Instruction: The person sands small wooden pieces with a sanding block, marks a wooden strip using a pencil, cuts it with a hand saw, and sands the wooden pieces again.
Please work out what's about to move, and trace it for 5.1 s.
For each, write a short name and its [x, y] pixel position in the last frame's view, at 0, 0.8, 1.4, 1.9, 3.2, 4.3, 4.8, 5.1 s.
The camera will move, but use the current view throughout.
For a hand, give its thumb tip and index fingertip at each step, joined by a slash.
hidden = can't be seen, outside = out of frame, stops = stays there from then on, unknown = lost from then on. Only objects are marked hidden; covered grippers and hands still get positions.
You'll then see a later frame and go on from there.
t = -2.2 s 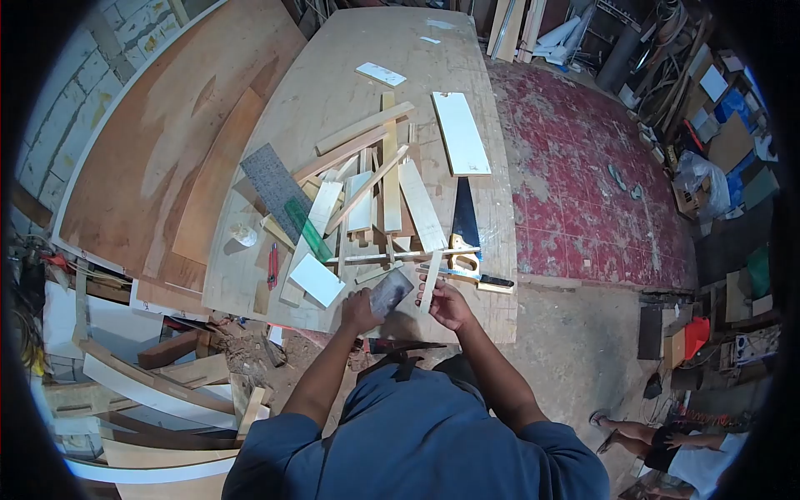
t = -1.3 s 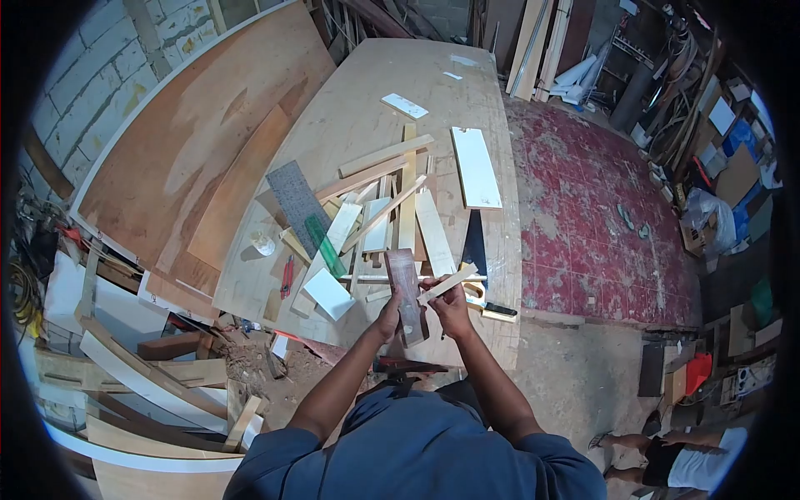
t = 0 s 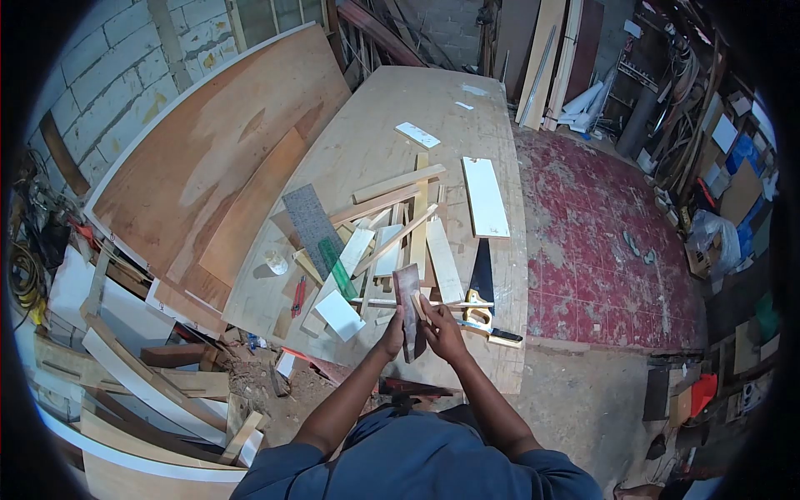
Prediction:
dark reddish sanding block: [409, 311] [407, 310] [410, 304] [409, 301] [413, 295] [420, 302] [413, 301] [405, 295]
short pale wooden strip: [420, 307] [428, 311] [429, 332] [431, 314] [447, 316] [439, 306] [432, 309] [457, 306]
left hand: [398, 304]/[418, 303] [399, 300]/[417, 312] [403, 292]/[415, 298] [404, 285]/[417, 295] [400, 280]/[424, 293] [415, 288]/[422, 287] [407, 288]/[416, 288] [395, 283]/[412, 292]
right hand: [425, 325]/[423, 296] [444, 321]/[426, 305] [438, 332]/[426, 313] [433, 323]/[423, 306] [453, 322]/[443, 297] [441, 319]/[436, 296] [435, 319]/[428, 302] [458, 310]/[450, 295]

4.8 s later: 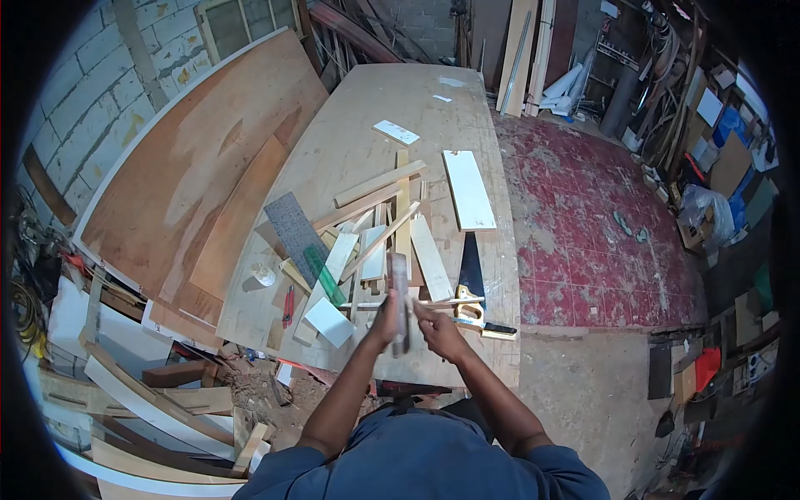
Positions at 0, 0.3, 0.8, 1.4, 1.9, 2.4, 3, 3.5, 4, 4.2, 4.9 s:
dark reddish sanding block: [399, 304] [389, 299] [401, 304] [404, 303] [389, 293] [411, 313] [388, 284] [401, 302] [393, 304] [394, 306] [382, 286]
short pale wooden strip: [418, 311] [443, 306] [440, 295] [412, 301] [400, 315] [419, 285] [402, 309] [431, 283] [409, 293] [410, 292] [399, 309]
left hand: [390, 292]/[401, 290] [378, 288]/[397, 295] [388, 295]/[408, 298] [393, 294]/[410, 294] [388, 291]/[396, 284] [406, 302]/[410, 285] [392, 287]/[392, 272] [391, 298]/[407, 294] [380, 299]/[404, 293] [379, 301]/[402, 293] [378, 289]/[396, 285]
right hand: [422, 321]/[413, 304] [444, 310]/[435, 295] [446, 293]/[438, 279] [418, 305]/[418, 290] [406, 317]/[407, 312] [417, 289]/[420, 285] [408, 316]/[412, 308] [431, 287]/[433, 273] [415, 295]/[414, 282] [412, 296]/[413, 289] [404, 303]/[406, 307]

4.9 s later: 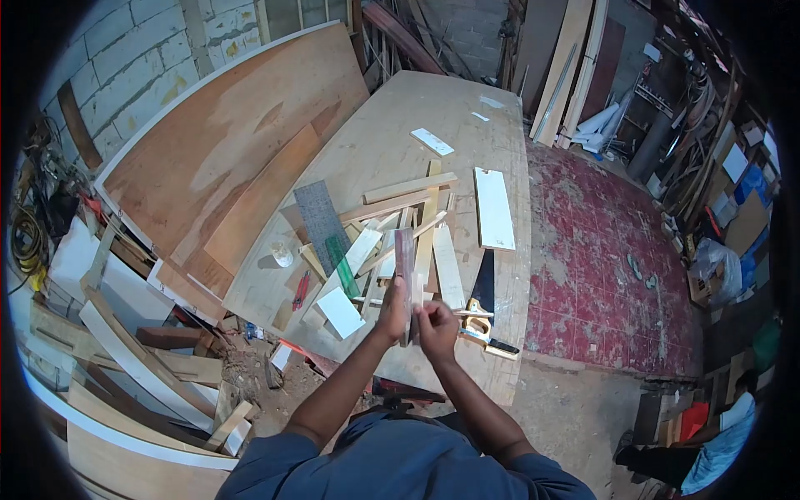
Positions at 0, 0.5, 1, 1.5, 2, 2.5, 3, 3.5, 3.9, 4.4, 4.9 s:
dark reddish sanding block: [405, 282] [416, 311] [435, 329] [476, 313] [508, 318] [505, 330] [521, 294] [480, 314] [493, 308] [496, 309] [485, 317]
short pale wooden strip: [418, 306] [427, 280] [479, 234] [504, 280] [512, 295] [554, 259] [525, 280] [531, 275] [533, 289] [529, 285] [518, 297]
left hand: [402, 284]/[417, 284] [409, 305]/[414, 285] [429, 321]/[435, 314] [466, 310]/[479, 303] [514, 316]/[496, 292] [509, 328]/[498, 314] [523, 297]/[522, 281] [474, 310]/[480, 306] [481, 306]/[492, 297] [486, 306]/[496, 297] [474, 311]/[482, 303]
right hand: [424, 301]/[424, 305] [428, 278]/[427, 283] [485, 233]/[479, 241] [511, 276]/[503, 279] [515, 299]/[514, 298] [563, 255]/[559, 248] [531, 286]/[527, 275] [540, 263]/[525, 268] [540, 281]/[521, 282] [532, 287]/[523, 267] [520, 310]/[516, 284]

